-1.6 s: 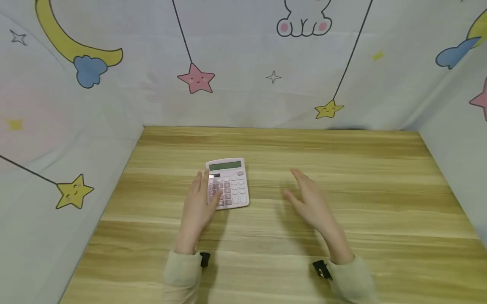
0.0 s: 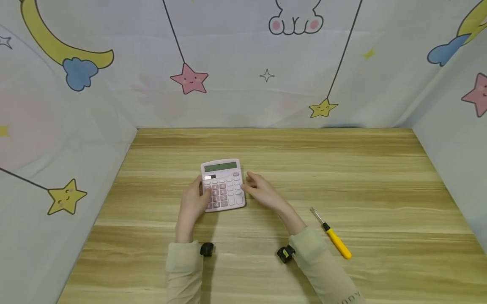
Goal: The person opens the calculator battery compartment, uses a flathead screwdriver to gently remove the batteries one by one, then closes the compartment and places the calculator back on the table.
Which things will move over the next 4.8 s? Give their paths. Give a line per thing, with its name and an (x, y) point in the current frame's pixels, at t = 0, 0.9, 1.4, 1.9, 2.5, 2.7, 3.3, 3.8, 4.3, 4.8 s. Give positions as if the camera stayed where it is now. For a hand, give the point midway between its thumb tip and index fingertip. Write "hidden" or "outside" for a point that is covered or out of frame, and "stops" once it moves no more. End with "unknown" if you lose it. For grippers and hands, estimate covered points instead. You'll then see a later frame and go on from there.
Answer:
pink calculator: (223, 185) (223, 185) (224, 186) (227, 186) (227, 184) (227, 184) (226, 181) (222, 179) (223, 177) (222, 174)
left hand: (202, 181) (204, 181) (203, 182) (204, 182) (204, 182) (204, 181) (202, 178) (199, 177) (199, 176) (197, 170)
right hand: (241, 177) (232, 180) (233, 179) (235, 179) (236, 176) (236, 176) (237, 172) (236, 169) (238, 166) (239, 166)

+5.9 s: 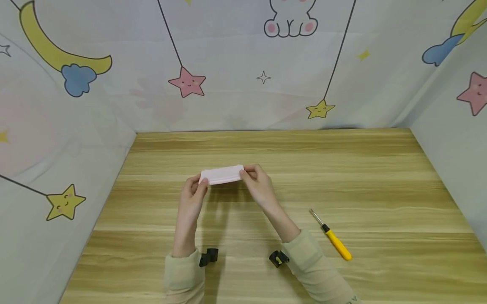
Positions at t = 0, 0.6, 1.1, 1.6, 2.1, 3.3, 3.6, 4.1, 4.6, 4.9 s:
pink calculator: (222, 176) (223, 181) (225, 185) (226, 187) stops
small pink battery cover: hidden hidden (225, 179) (227, 185) (227, 187) (227, 192) stops
left hand: (202, 176) (203, 180) (205, 183) (206, 187) (208, 190) (211, 192) stops
right hand: (237, 169) (238, 172) (237, 177) (236, 182) (235, 184) (236, 187) (236, 187) (230, 188) (223, 190) (221, 191)

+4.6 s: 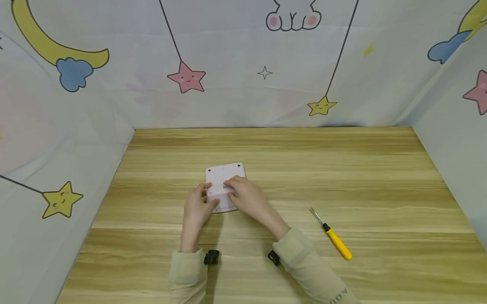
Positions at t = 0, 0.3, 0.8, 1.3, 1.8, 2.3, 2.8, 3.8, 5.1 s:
small pink battery cover: (225, 191) (224, 192) (223, 192) (224, 191) (224, 191) (223, 190) (222, 188) (230, 188) (251, 193)
right hand: (223, 188) (221, 189) (222, 190) (222, 189) (222, 188) (222, 187) (221, 186) (226, 183) (249, 186)

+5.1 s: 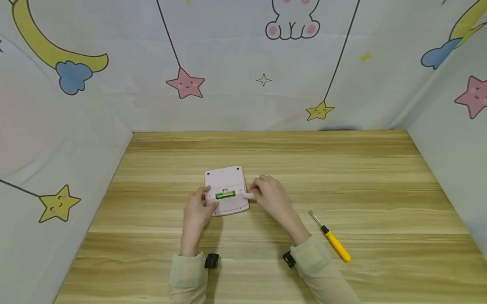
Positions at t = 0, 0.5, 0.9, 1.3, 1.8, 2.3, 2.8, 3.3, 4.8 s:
small pink battery cover: (250, 196) (255, 200) (258, 203) stops
right hand: (248, 189) (252, 193) (257, 197) (259, 197) (257, 196) (261, 195) (270, 198) (283, 204) (316, 229)

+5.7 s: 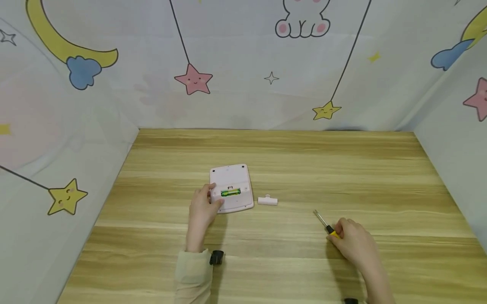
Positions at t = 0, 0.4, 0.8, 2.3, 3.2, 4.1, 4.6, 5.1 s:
yellow-handled screwdriver: (335, 235) (333, 230) (316, 208) (265, 196) (255, 198) (243, 191) (243, 193) (258, 192)
right hand: (326, 234) (323, 227) (307, 207) (259, 197) (253, 198) (242, 194) (246, 193) (251, 188)

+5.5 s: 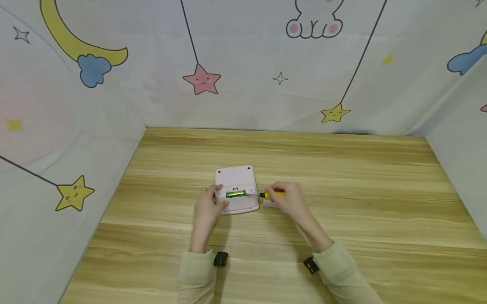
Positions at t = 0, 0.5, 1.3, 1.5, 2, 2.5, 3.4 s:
yellow-handled screwdriver: (269, 195) (269, 195) (272, 195) (273, 195) (278, 194) (287, 195) (312, 197)
right hand: (261, 190) (261, 191) (263, 191) (265, 190) (268, 189) (278, 193) (301, 195)

